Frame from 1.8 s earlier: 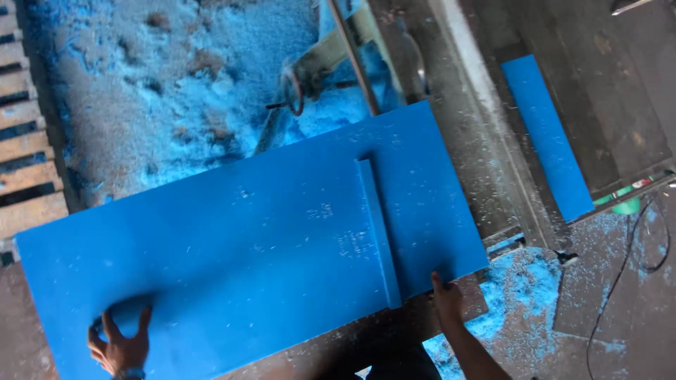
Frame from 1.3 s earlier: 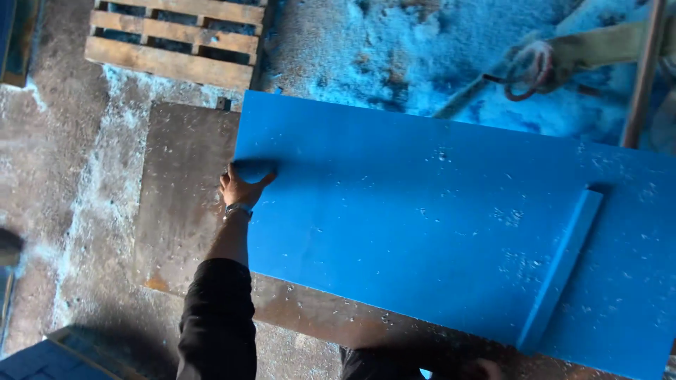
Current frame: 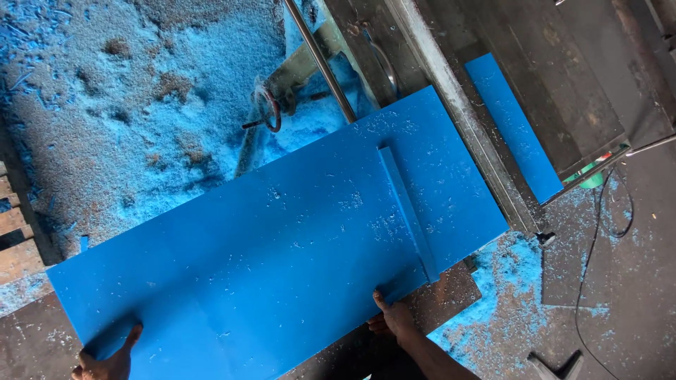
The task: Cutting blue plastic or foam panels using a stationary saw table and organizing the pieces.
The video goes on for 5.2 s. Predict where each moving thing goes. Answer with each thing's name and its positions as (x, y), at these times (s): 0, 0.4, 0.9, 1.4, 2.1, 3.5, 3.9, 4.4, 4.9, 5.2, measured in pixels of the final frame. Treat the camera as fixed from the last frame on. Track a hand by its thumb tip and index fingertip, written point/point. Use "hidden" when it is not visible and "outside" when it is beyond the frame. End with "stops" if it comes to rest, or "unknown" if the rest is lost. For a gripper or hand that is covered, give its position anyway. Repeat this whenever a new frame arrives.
large blue plastic panel: (280, 248) (285, 241) (288, 237) (300, 241) (330, 243) (321, 237) (318, 234) (316, 231) (312, 225) (308, 220)
thin blue push stick: (408, 214) (408, 214) (408, 214) (407, 204) (554, 290) (532, 280) (528, 276) (526, 271) (525, 264) (535, 260)
left hand: (137, 326)/(90, 356) (142, 326)/(95, 354) (141, 322)/(88, 349) (384, 286)/(356, 246) (414, 284)/(377, 250) (392, 288)/(367, 248) (390, 286)/(366, 246) (389, 281)/(364, 243) (384, 277)/(360, 237) (380, 275)/(355, 232)
right hand: (375, 294)/(382, 314) (378, 288)/(379, 303) (380, 294)/(389, 306) (411, 261)/(429, 247) (580, 340)/(585, 342) (553, 326)/(562, 328) (547, 317)/(559, 324) (545, 313)/(559, 320) (546, 310)/(558, 313) (555, 302)/(569, 313)

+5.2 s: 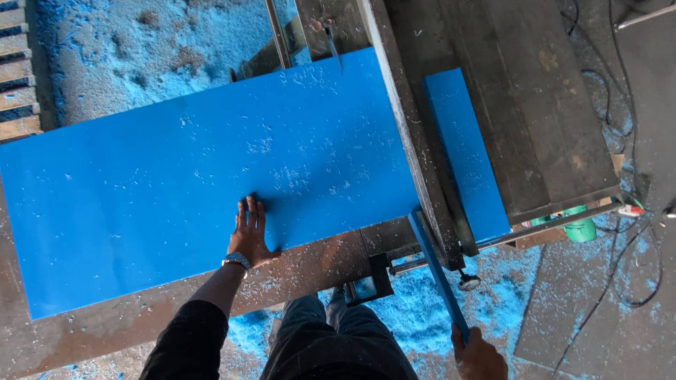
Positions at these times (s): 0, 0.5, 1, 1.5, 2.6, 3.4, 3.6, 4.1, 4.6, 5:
large blue plastic panel: (211, 180) (207, 169) (203, 144) (195, 122) (152, 92) (125, 35) (121, 19) (110, 13) (119, 4) (111, 13)
thin blue push stick: (440, 280) (439, 264) (426, 230) (408, 196) (377, 132) (329, 22) (289, 30) outside stops
cut blue plastic strip: hidden hidden hidden hidden (315, 17) outside outside outside outside outside
left hand: (280, 253)/(259, 204) (278, 244)/(255, 193) (271, 221)/(248, 170) (257, 198)/(234, 146) (239, 160)/(213, 108) (221, 102)/(189, 57) (218, 84)/(192, 46) (214, 68)/(195, 17) (207, 52)/(190, 8) (210, 54)/(197, 11)
right hand: (454, 331)/(468, 348) (451, 316)/(465, 336) (441, 287)/(457, 302) (425, 254)/(441, 268) (404, 193)/(420, 206) (357, 95)/(372, 109) (316, 110)/(322, 114) (258, 4)/outside outside outside

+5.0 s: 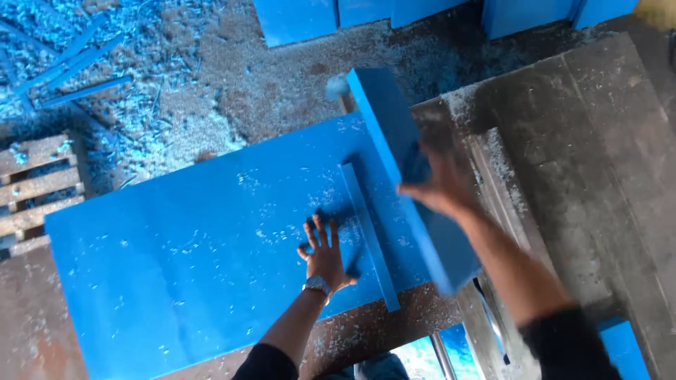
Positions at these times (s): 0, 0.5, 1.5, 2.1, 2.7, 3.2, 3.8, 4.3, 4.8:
large blue plastic panel: (238, 243) (254, 261) (295, 365) outside outside outside outside outside outside
cut blue plastic strip: (412, 182) (409, 353) outside outside (662, 335) (656, 335) (652, 336) (636, 336) (658, 340)
left hand: (354, 284)/(331, 223) (356, 297)/(332, 238) (399, 378)/(365, 344) outside outside outside outside outside outside
right hand: (387, 192)/(417, 149) (394, 363)/(411, 303) outside outside (639, 340)/(671, 308) (607, 348)/(640, 306) (610, 354)/(639, 311) (609, 352)/(642, 311) outside

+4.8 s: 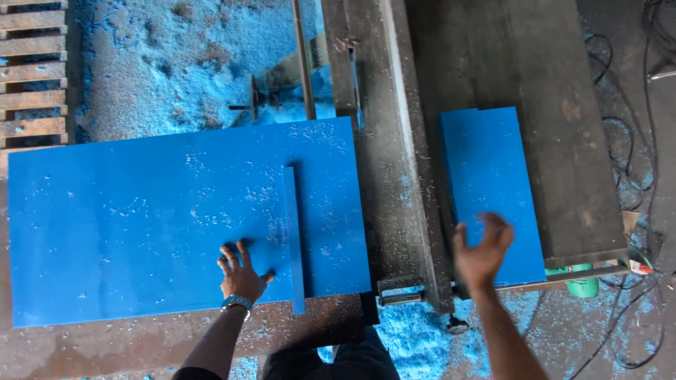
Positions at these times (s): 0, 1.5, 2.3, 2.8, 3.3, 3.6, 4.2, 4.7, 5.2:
large blue plastic panel: (188, 222) (172, 228) (180, 227) (185, 223) (225, 209) (210, 202) (188, 227) (209, 224) (215, 228)
left hand: (273, 271)/(238, 241) (179, 287)/(130, 256) (159, 261)/(108, 237) (164, 261)/(119, 231) (86, 226)/(40, 224) (69, 224)/(3, 217) (67, 250)/(18, 242) (90, 250)/(40, 248) (93, 253)/(39, 252)
right hand: (454, 226)/(471, 215) (364, 177)/(387, 159) (342, 282)/(340, 316) (346, 285)/(336, 316) (281, 304)/(279, 303) (243, 285)/(230, 310) (254, 298)/(234, 325) (279, 296)/(261, 322) (284, 298)/(271, 324)

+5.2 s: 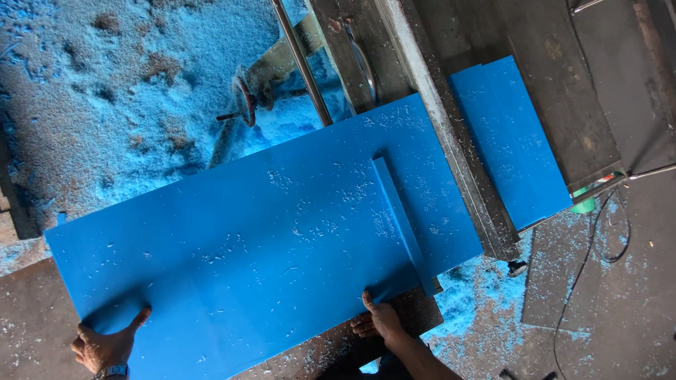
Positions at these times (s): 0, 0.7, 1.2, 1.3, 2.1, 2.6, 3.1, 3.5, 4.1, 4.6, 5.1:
large blue plastic panel: (269, 248) (300, 247) (295, 239) (298, 233) (296, 232) (300, 229) (297, 226) (291, 217) (285, 200) (267, 174) (256, 157)
thin blue push stick: (404, 227) (410, 221) (486, 296) (503, 312) (500, 301) (491, 292) (483, 284) (491, 282) (505, 269) (488, 240) (473, 218)
left hand: (145, 311)/(81, 330) (351, 298)/(316, 263) (364, 297)/(337, 263) (362, 297)/(337, 259) (360, 297)/(336, 257) (359, 295)/(338, 253) (358, 290)/(335, 250) (351, 284)/(329, 244) (347, 270)/(321, 227) (331, 246)/(304, 201) (320, 229)/(292, 184)
right hand: (365, 293)/(359, 320) (424, 280)/(440, 265) (522, 351)/(521, 352) (541, 372)/(542, 373) (524, 351)/(534, 358) unknown

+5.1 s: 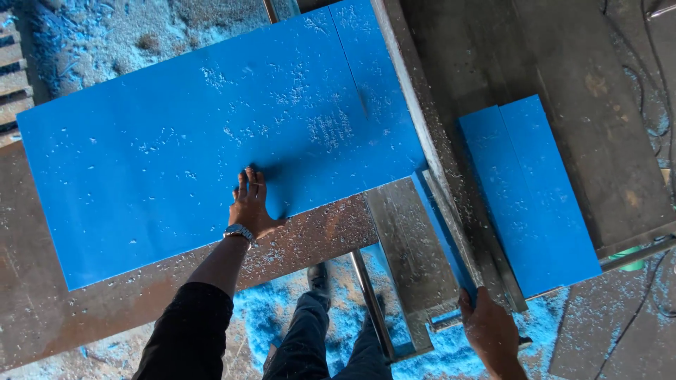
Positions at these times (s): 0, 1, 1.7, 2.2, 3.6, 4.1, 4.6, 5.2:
large blue plastic panel: (224, 142) (195, 116) (155, 79) (157, 38) (150, 34) (168, 70) (172, 106) (181, 119)
thin blue push stick: (445, 237) (442, 195) (414, 108) (300, 58) (273, 45) stops
cut blue plastic strip: hidden (365, 52) outside outside outside (293, 58) (408, 180) (594, 193)
left hand: (284, 224)/(259, 174) (276, 193)/(247, 143) (244, 155)/(211, 110) (256, 109)/(227, 72) (259, 100)/(234, 47) (276, 136)/(250, 82) (294, 167)/(263, 113) (297, 199)/(268, 144)
right hand: (462, 297)/(476, 311) (457, 250)/(472, 267) (434, 160)/(453, 173) (312, 112)/(327, 120) outside (292, 99)/(318, 72) (393, 223)/(428, 182) (564, 206)/(611, 170)

